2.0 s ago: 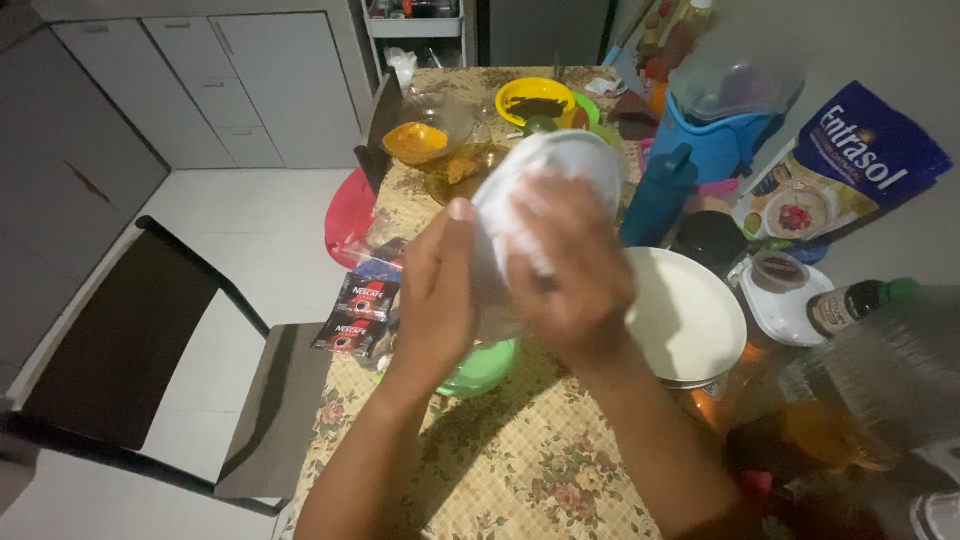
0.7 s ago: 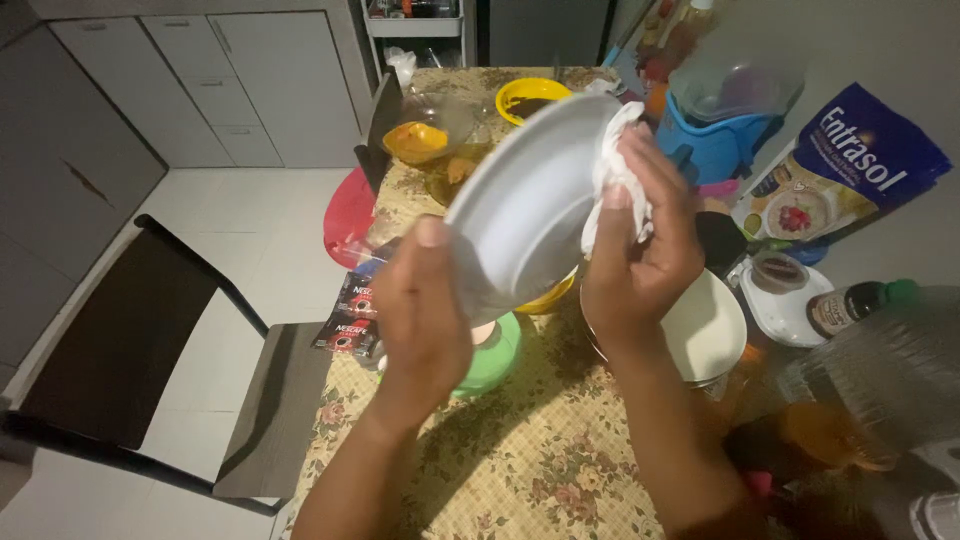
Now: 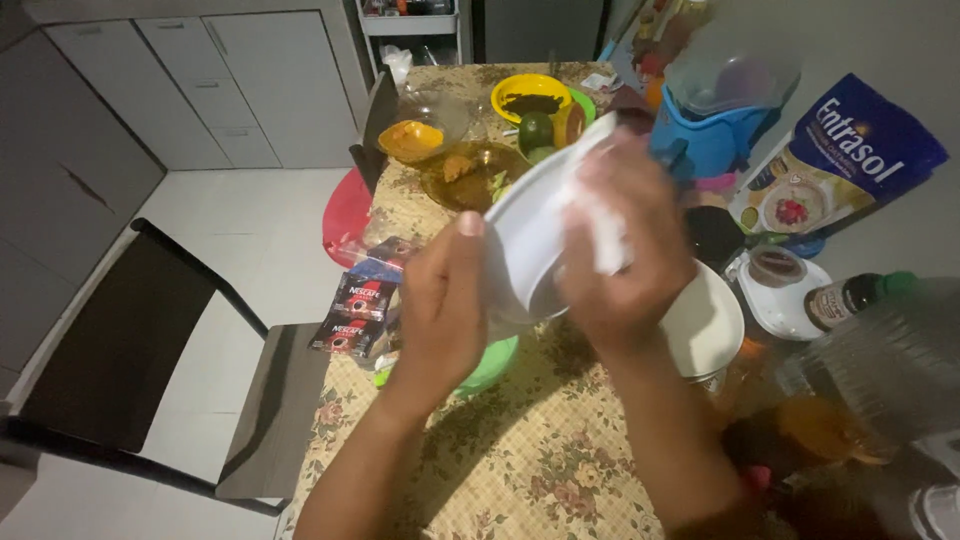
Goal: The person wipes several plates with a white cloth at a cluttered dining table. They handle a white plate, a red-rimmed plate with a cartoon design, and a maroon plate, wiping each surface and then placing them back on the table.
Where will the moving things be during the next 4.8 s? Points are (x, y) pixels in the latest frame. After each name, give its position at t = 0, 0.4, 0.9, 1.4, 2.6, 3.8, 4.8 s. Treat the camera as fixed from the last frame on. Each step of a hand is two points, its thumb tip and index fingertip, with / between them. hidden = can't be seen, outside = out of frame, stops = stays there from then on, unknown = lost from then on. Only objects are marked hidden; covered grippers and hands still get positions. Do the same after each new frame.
red-rimmed cartoon plate with white underside: (543, 225) (530, 227) (516, 200) (521, 201) (476, 164) (526, 182) (553, 221)
white cloth: (603, 222) (618, 194) (537, 237) (588, 213) (507, 249) (526, 247) (635, 186)
left hand: (467, 225)/(491, 280) (424, 214)/(467, 257) (406, 209)/(452, 247) (406, 215)/(465, 231) (351, 216)/(405, 194) (419, 226)/(468, 257) (480, 239)/(505, 268)
right hand: (574, 208)/(581, 181) (596, 191)/(601, 169) (516, 248)/(525, 225) (564, 212)/(570, 192) (492, 267)/(516, 226) (506, 257)/(513, 253) (613, 188)/(643, 139)

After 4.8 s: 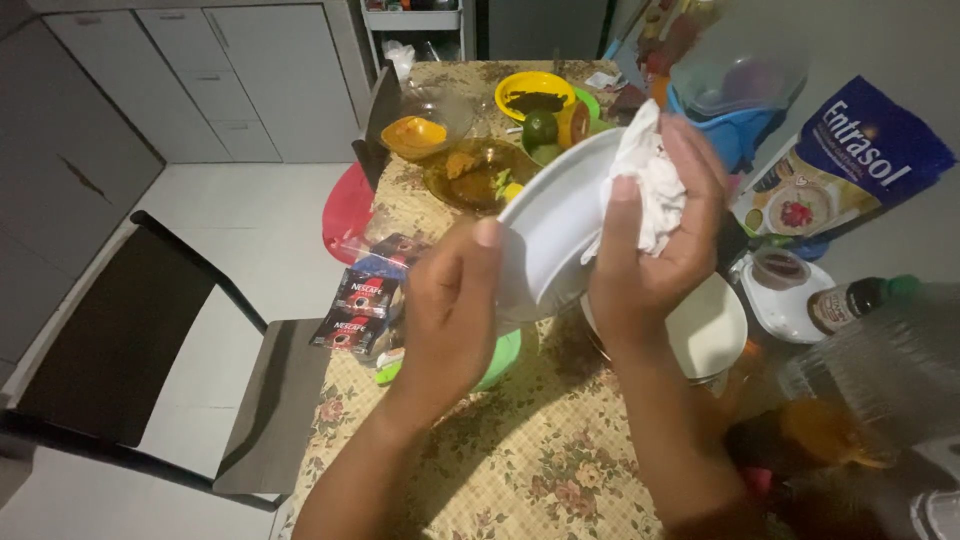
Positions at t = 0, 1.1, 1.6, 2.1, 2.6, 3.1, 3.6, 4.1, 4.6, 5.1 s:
red-rimmed cartoon plate with white underside: (562, 218) (547, 235) (515, 173) (474, 152) (508, 163) (540, 196) (571, 223) (551, 237) (473, 157) (528, 164)
white cloth: (645, 183) (611, 205) (652, 175) (608, 194) (512, 247) (555, 255) (632, 203) (615, 211) (596, 185) (605, 187)
left hand: (488, 235)/(512, 264) (467, 219)/(505, 253) (362, 207)/(406, 160) (323, 210)/(355, 159) (362, 214)/(397, 172) (455, 228)/(492, 268) (499, 247)/(519, 278) (486, 238)/(510, 273) (339, 223)/(369, 171) (408, 212)/(457, 209)
right hand: (622, 184)/(655, 135) (598, 199)/(591, 184) (649, 177)/(637, 147) (588, 205)/(592, 175) (504, 262)/(503, 231) (524, 252)/(520, 219) (624, 200)/(694, 154) (604, 203)/(608, 165) (602, 185)/(598, 144) (453, 268)/(449, 238)

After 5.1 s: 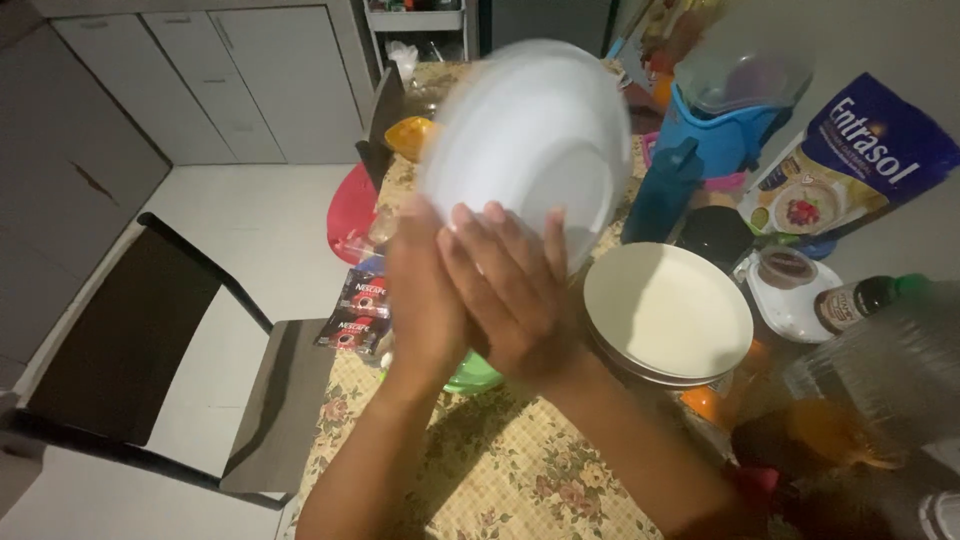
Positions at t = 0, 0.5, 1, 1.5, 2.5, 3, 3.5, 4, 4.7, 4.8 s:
red-rimmed cartoon plate with white underside: (528, 162) (546, 234) (491, 190) (545, 125) (531, 207) (573, 264) (597, 244) (516, 200) (487, 181) (518, 215)
white cloth: (606, 185) (617, 188) (642, 205) (649, 250) (677, 191) (588, 184) (532, 198) (578, 200) (568, 199) (608, 169)
left hand: (407, 210)/(457, 207) (461, 222)/(499, 253) (323, 194)/(389, 187) (355, 197)/(290, 152) (397, 171)/(463, 149) (493, 219)/(548, 227) (496, 224)/(531, 251) (414, 203)/(477, 195) (366, 206)/(409, 145) (404, 218)/(474, 185)
right hand: (454, 266)/(449, 237) (618, 185)/(631, 117) (616, 194)/(629, 159) (616, 197)/(632, 202) (735, 170)/(669, 128) (615, 191)/(611, 119) (531, 229)/(545, 164) (577, 231)/(572, 183) (569, 228)/(566, 179) (597, 201)/(598, 151)

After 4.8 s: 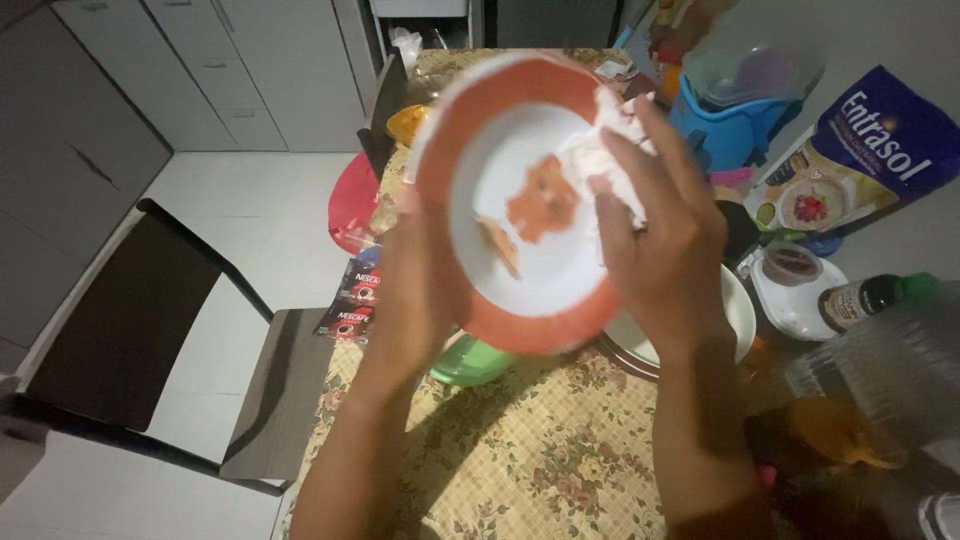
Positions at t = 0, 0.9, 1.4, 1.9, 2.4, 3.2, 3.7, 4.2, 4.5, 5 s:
red-rimmed cartoon plate with white underside: (525, 202) (581, 259) (492, 163) (517, 159) (548, 208) (574, 214) (451, 143) (558, 171) (609, 187) (514, 190)
white cloth: (618, 158) (540, 174) (606, 211) (512, 296) (623, 174) (518, 236) (640, 200) (664, 201) (677, 201) (698, 201)
left hand: (407, 204)/(479, 171) (500, 219)/(548, 248) (405, 200)/(442, 147) (419, 209)/(454, 152) (457, 221)/(517, 224) (481, 218)/(516, 249) (317, 185)/(374, 119) (382, 182)/(430, 151) (421, 188)/(486, 174) (371, 170)/(420, 199)
right hand: (605, 190)/(608, 138) (563, 211)/(563, 144) (597, 205)/(619, 173) (503, 288)/(504, 246) (617, 190)/(625, 150) (533, 262)/(521, 221) (655, 220)/(639, 185) (663, 178)/(665, 154) (668, 175)/(661, 163) (681, 172)/(657, 175)

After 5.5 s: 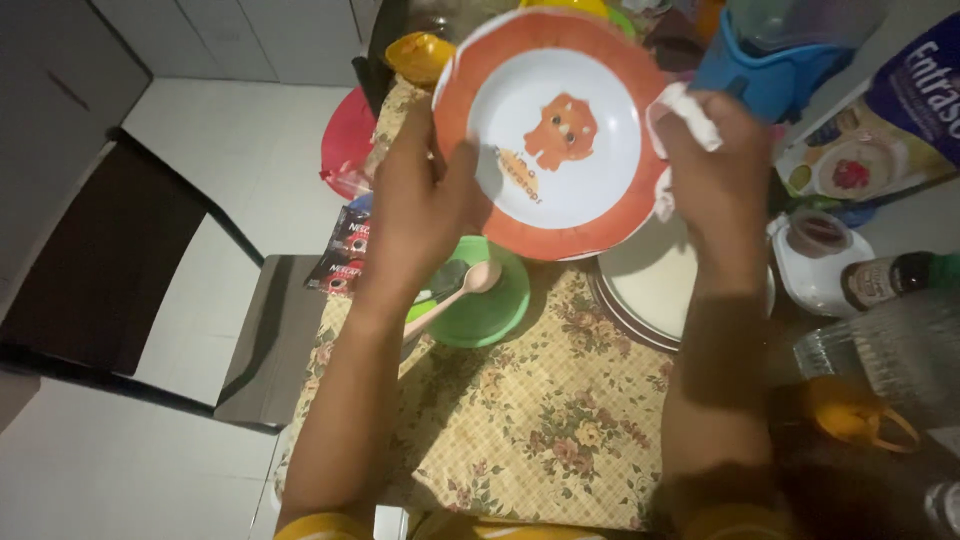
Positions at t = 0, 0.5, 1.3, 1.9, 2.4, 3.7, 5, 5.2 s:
red-rimmed cartoon plate with white underside: (552, 135) (549, 187) (547, 207) (546, 211) (545, 214) (543, 207) (537, 201) (537, 201)
white cloth: (679, 132) (632, 168) (617, 187) (613, 190) (612, 191) (630, 183) (654, 182) (665, 184)
left hand: (467, 145)/(463, 129) (491, 200)/(473, 194) (496, 213)/(477, 201) (491, 227)/(481, 215) (508, 234)/(484, 214) (532, 263)/(534, 263) (557, 295)/(558, 288) (609, 365)/(599, 351)
right hand: (663, 115)/(668, 110) (622, 167)/(637, 157) (612, 185)/(626, 177) (613, 187)/(626, 180) (615, 190)/(628, 181) (632, 179)/(644, 166) (644, 188)/(651, 167) (655, 183)/(663, 165)

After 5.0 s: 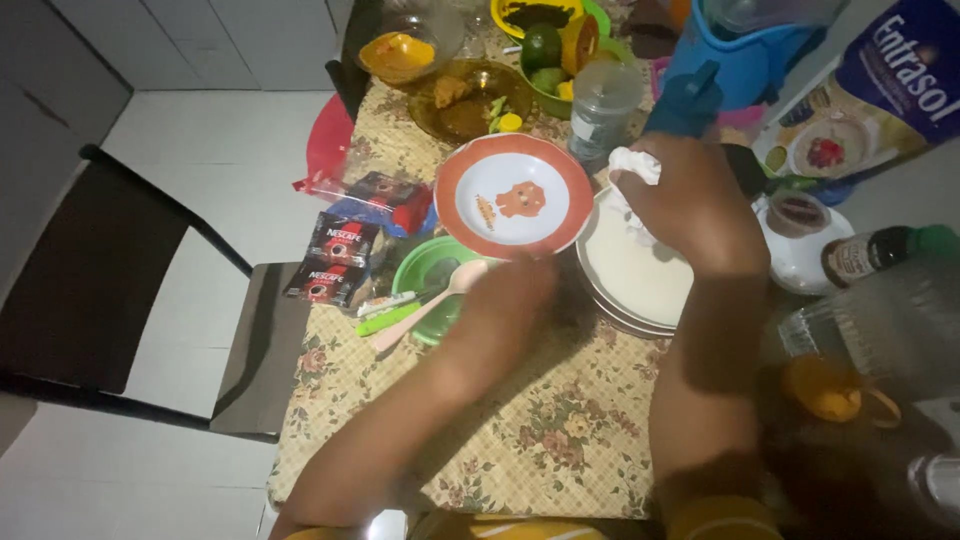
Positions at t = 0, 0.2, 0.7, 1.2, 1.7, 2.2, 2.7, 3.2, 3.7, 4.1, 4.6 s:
white cloth: (633, 174) (644, 176) (674, 182) (681, 186) (680, 187) (682, 186) (683, 186) (690, 181) (699, 171) (733, 152) outside
maroon plate with cream inside: (654, 258) (654, 258) (654, 258) (654, 258) (654, 258) (654, 258) (654, 258) (672, 258) (676, 257) (680, 251) (691, 180)
left hand: (542, 292)/(543, 285) (596, 360)/(587, 345) (583, 314)/(566, 300) (604, 307)/(583, 303) (595, 283)/(586, 305) (610, 300)/(613, 325) (610, 324)/(598, 306) (650, 336)/(642, 314) (636, 319)/(633, 313) (638, 321)/(643, 315) (619, 256)/(642, 240)
right hand: (622, 181)/(629, 159) (633, 175)/(642, 157) (665, 186)/(671, 178) (669, 185)/(678, 174) (669, 187)/(680, 174) (679, 184)/(684, 175) (678, 181)/(687, 174) (682, 177)/(692, 165) (690, 172)/(704, 157) (727, 138)/(745, 118) outside

